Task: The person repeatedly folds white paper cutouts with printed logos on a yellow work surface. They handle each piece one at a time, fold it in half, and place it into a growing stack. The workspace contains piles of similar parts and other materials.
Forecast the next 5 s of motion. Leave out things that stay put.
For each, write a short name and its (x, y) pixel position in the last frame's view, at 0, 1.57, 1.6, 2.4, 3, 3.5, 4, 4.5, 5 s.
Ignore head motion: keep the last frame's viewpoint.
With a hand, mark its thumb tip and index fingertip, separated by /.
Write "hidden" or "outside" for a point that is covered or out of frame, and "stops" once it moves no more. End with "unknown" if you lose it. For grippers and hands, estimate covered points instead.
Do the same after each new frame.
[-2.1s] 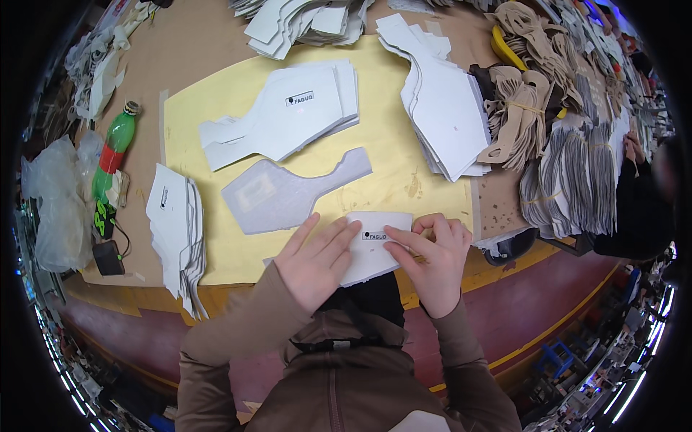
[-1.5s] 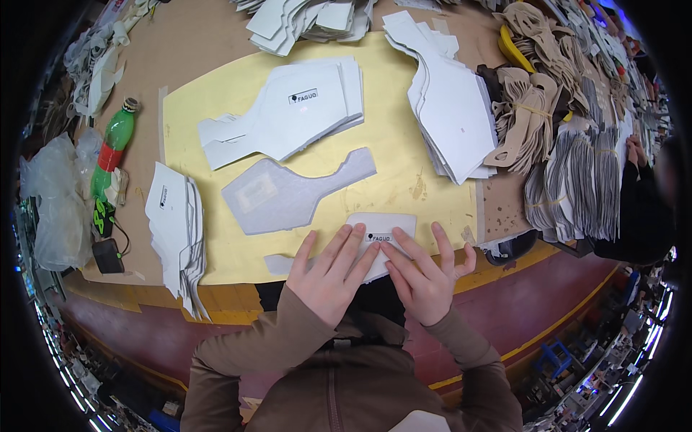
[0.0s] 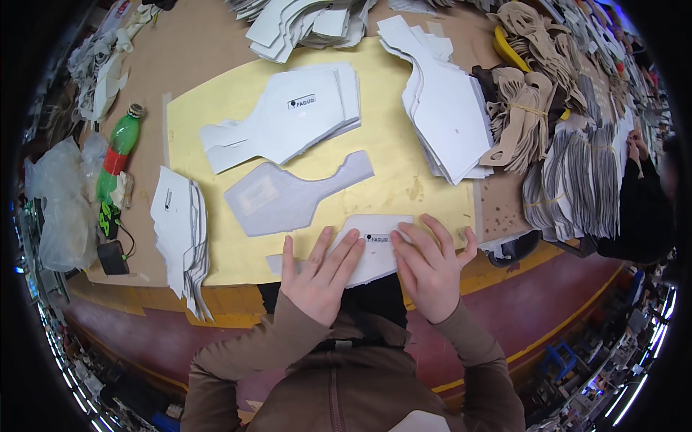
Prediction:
white cutout with FAGUO logo: (371, 253) (330, 262) (330, 261) (251, 241) (251, 241) (251, 241) (251, 241) (251, 241) (270, 254)
plain translucent white cutout: (448, 113) (382, 238) (389, 239) (353, 227) (311, 251) (312, 256) (307, 255) (298, 251) (296, 250)
left hand: (337, 277)/(357, 241) (321, 245)/(316, 218) (316, 246)/(311, 219) (347, 254)/(340, 238) (290, 251)/(287, 238) (293, 265)/(302, 245) (293, 274)/(296, 257) (283, 262)/(282, 239) (282, 258)/(277, 233)
right hand: (399, 252)/(396, 238) (368, 289)/(378, 259) (381, 270)/(398, 239) (422, 221)/(429, 191) (384, 241)/(380, 231) (356, 258)/(347, 237) (351, 249)/(340, 227) (351, 259)/(337, 239) (352, 262)/(339, 241)

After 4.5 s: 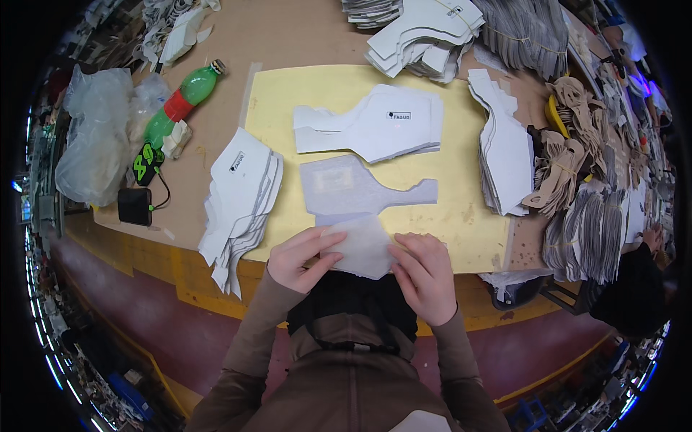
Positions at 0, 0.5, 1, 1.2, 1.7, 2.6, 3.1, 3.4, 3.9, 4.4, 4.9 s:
white cutout with FAGUO logo: (333, 219) (354, 240) (352, 240) (351, 239) (353, 234) (355, 232) (353, 232) (351, 229) (354, 246) (365, 246) (366, 278)
plain translucent white cutout: (362, 247) (358, 247) (356, 247) (355, 247) (361, 244) (364, 240) (365, 241) (370, 248) (360, 250) (369, 249) (366, 276)
left hand: (333, 257)/(340, 235) (330, 254)/(333, 229) (328, 253)/(332, 229) (326, 252)/(330, 228) (341, 269)/(351, 250) (348, 274)/(357, 261) (347, 267)/(360, 257) (356, 271)/(373, 243) (340, 290)/(361, 263) (341, 258)/(352, 221) (327, 281)/(351, 273)

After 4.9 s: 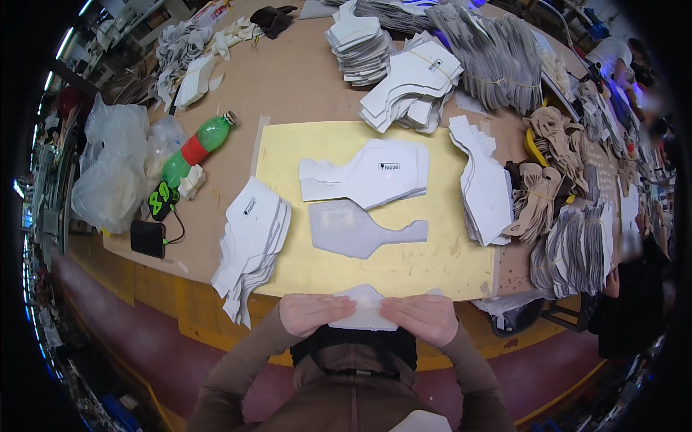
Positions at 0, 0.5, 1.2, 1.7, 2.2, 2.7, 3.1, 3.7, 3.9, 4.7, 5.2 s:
white cutout with FAGUO logo: (364, 308) (404, 276) (376, 172) stops
grey-backed white logo cutout: (354, 229) (354, 229) (354, 229) (354, 229) (354, 229) (354, 229) (354, 229) (354, 229) (362, 231) (369, 241) (398, 272)
white cutout with FAGUO logo: (248, 222) (248, 222) (248, 222) (256, 219) (267, 229) (317, 273) (364, 281) (376, 276) (373, 281) stops
small FAGUO logo label: (250, 206) (250, 206) (250, 206) (255, 205) (262, 218) (319, 265) (372, 274) (387, 268) (386, 274) (386, 274) hidden
left hand: (330, 313)/(351, 305) (361, 288)/(365, 256) (317, 200)/(309, 172) (247, 236)/(225, 216) (245, 222)/(241, 212) (305, 243)/(300, 223) (345, 257)/(342, 229) (354, 265)/(348, 239) (343, 246)/(322, 208) (347, 251)/(336, 229) (365, 278)/(370, 251)
right hand: (400, 315)/(385, 307) (416, 292)/(419, 279) (410, 270)/(409, 263) (507, 359)/(485, 381) (429, 390)/(381, 404) (426, 410)/(376, 422) (423, 415)/(376, 424) (428, 404)/(383, 408) (424, 402)/(383, 403) (406, 332)/(425, 291) (413, 278)/(399, 275)

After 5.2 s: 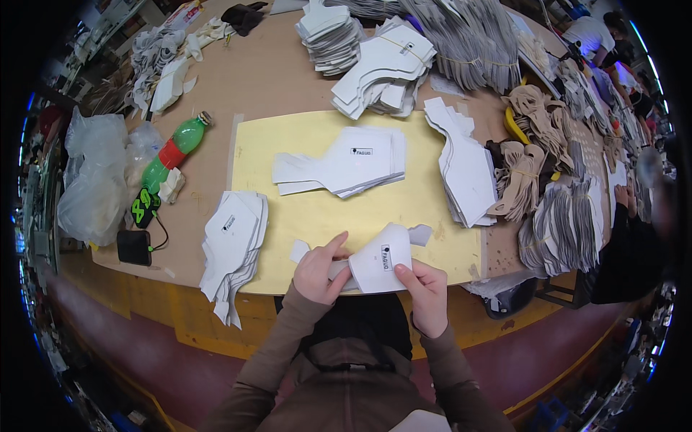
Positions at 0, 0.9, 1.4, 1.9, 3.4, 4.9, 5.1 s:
grey-backed white logo cutout: (382, 260) (403, 238) (354, 162) stops
white cutout with FAGUO logo: (339, 270) (362, 267) (361, 260) (350, 258) (338, 254) (355, 254) (355, 256)
small FAGUO logo label: hidden hidden (373, 253) (363, 263) (357, 253) (379, 256) (379, 257)
left hand: (349, 269)/(352, 240) (347, 263)/(348, 246) (350, 261)/(346, 238) (373, 286)/(358, 267) (360, 278)/(365, 276) (389, 281)/(387, 275) (393, 282)/(390, 276)
right hand: (398, 265)/(384, 263) (433, 241)/(426, 236) (400, 240)/(401, 210) (391, 261)/(382, 255) (378, 283)/(377, 271) (403, 280)/(404, 272) (403, 283)/(407, 278)

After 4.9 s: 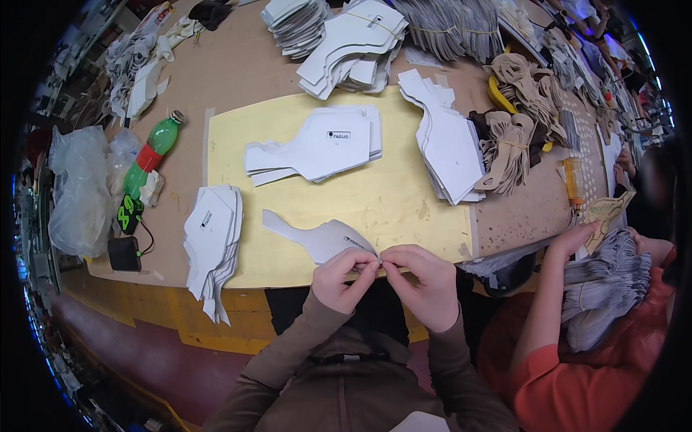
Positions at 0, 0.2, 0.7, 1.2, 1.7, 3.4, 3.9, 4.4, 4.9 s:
white cutout with FAGUO logo: (334, 241) (334, 243) (332, 237) (341, 235) (357, 256) (307, 252) (311, 241) (318, 238) (316, 238)
small FAGUO logo label: (355, 242) (355, 243) (354, 243) (358, 241) hidden hidden hidden (332, 243) (333, 243)
left hand: (374, 266)/(371, 261) (377, 268)/(374, 261) (364, 271)/(361, 266) (362, 276)/(354, 274) (355, 280)/(348, 274) (320, 267)/(321, 268) (323, 254)/(329, 255) (339, 258)/(340, 253) (343, 258)/(342, 255)
right hand: (387, 265)/(387, 256) (388, 268)/(392, 262) (379, 265)/(378, 254) (383, 249)/(380, 245) (380, 235)/(375, 236) (333, 270)/(329, 253) (337, 259)/(337, 244) (352, 250)/(350, 242) (351, 256)/(353, 251)

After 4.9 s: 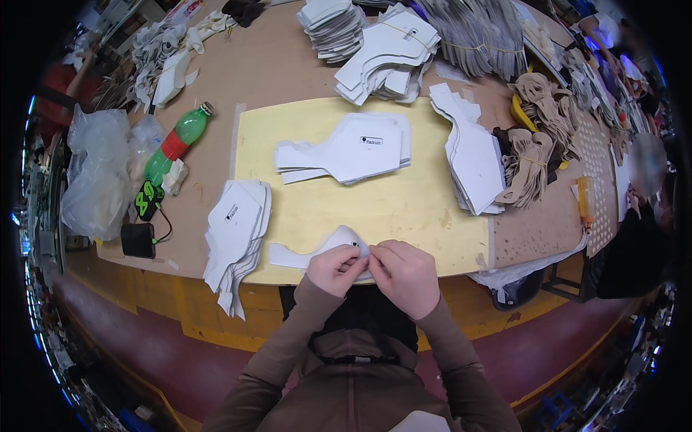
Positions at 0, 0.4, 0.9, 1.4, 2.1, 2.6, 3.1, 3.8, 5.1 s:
white cutout with FAGUO logo: (341, 239) (343, 238) (343, 238) (344, 239) (347, 278) (382, 270) (368, 307) (366, 328) (351, 316)
small FAGUO logo label: (357, 245) (358, 246) (359, 247) (359, 246) (371, 257) (394, 258) (391, 268) (387, 286) (368, 241)
left hand: (365, 260)/(364, 258) (366, 260)/(364, 258) (368, 261)/(364, 258) (368, 262)/(363, 258) (337, 302)/(329, 300) (334, 323)/(321, 292) (359, 304)/(360, 278) (361, 324)/(345, 293) (356, 265)/(356, 244)
right hand: (373, 259)/(376, 254) (378, 251)/(381, 248) (376, 253)/(380, 251) (383, 242)/(387, 237) (379, 248)/(374, 249) (405, 254)/(402, 247) (376, 295)/(378, 284) (421, 259)/(416, 252) (378, 269)/(375, 236)

